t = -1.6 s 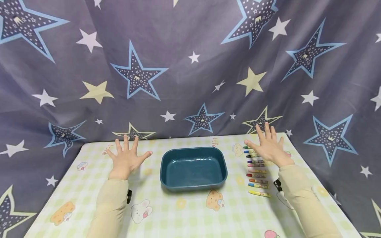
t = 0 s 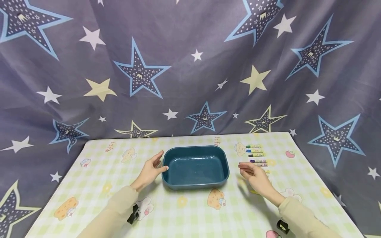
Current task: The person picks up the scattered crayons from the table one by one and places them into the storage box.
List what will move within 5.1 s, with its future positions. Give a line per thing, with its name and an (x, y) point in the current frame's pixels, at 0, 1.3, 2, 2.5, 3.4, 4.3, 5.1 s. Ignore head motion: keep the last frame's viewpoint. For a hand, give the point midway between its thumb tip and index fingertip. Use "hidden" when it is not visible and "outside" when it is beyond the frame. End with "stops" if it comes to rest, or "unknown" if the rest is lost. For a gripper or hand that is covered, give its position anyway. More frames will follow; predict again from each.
green crayon: (253, 146) (253, 146) (253, 146) (253, 144) (254, 140) (244, 135) (217, 145)
right hand: (234, 166) (256, 138) (254, 141) (250, 145) (253, 142) (242, 136) (215, 145)

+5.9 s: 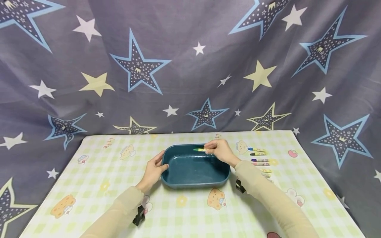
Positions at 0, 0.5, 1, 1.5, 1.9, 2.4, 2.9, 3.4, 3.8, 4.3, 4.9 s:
green crayon: (201, 150) (195, 152) (194, 155) (194, 158) stops
right hand: (200, 149) (194, 152) (193, 155) (192, 156) (191, 154) (193, 149) (223, 137) (250, 141) (254, 144) stops

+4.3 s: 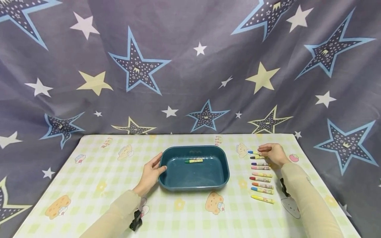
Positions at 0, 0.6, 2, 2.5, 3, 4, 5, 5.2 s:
dark blue crayon: (256, 153) (256, 151) (217, 149) (200, 154) (194, 158) (194, 164) stops
right hand: (253, 150) (253, 149) (216, 148) (199, 152) (192, 156) (191, 159) (193, 150) (199, 149)

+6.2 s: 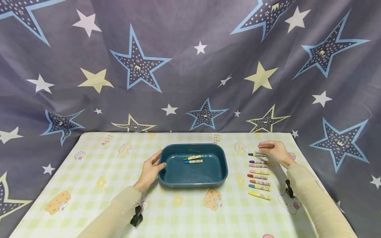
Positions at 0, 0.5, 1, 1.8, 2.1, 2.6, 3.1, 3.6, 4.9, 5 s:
black crayon: (257, 155) (257, 154) (256, 153) (241, 143) (224, 144) (204, 152) (195, 154) (194, 164) stops
right hand: (253, 146) (253, 152) (252, 153) (238, 142) (222, 143) (203, 150) (193, 152) (192, 162) (196, 148) (202, 146)

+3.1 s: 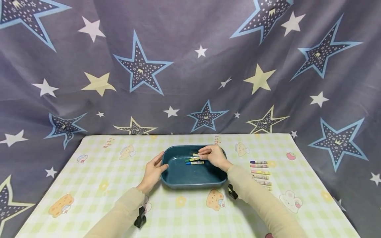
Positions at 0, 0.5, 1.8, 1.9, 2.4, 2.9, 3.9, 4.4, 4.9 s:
black crayon: (197, 155) (196, 165) stops
purple crayon: (258, 162) (258, 162) (258, 162) (258, 162) (258, 162) (258, 162) (259, 161) (257, 158) (250, 150)
right hand: (194, 154) (194, 163) (198, 149) (204, 147) (245, 144) (256, 153) (253, 157) (254, 157) (246, 149)

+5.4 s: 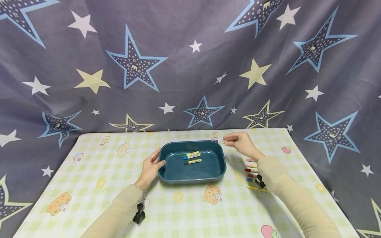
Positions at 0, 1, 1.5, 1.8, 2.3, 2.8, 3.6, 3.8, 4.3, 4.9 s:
purple crayon: (221, 141) (194, 154) (192, 158) stops
pink crayon: (252, 160) (252, 160) (252, 160) (252, 160) (252, 160) (252, 160) (252, 160) (252, 160) (255, 158) (251, 150)
right hand: (219, 140) (191, 152) (190, 156) (189, 155) (187, 154) (204, 146) (252, 154) (251, 156) (252, 158) (248, 150)

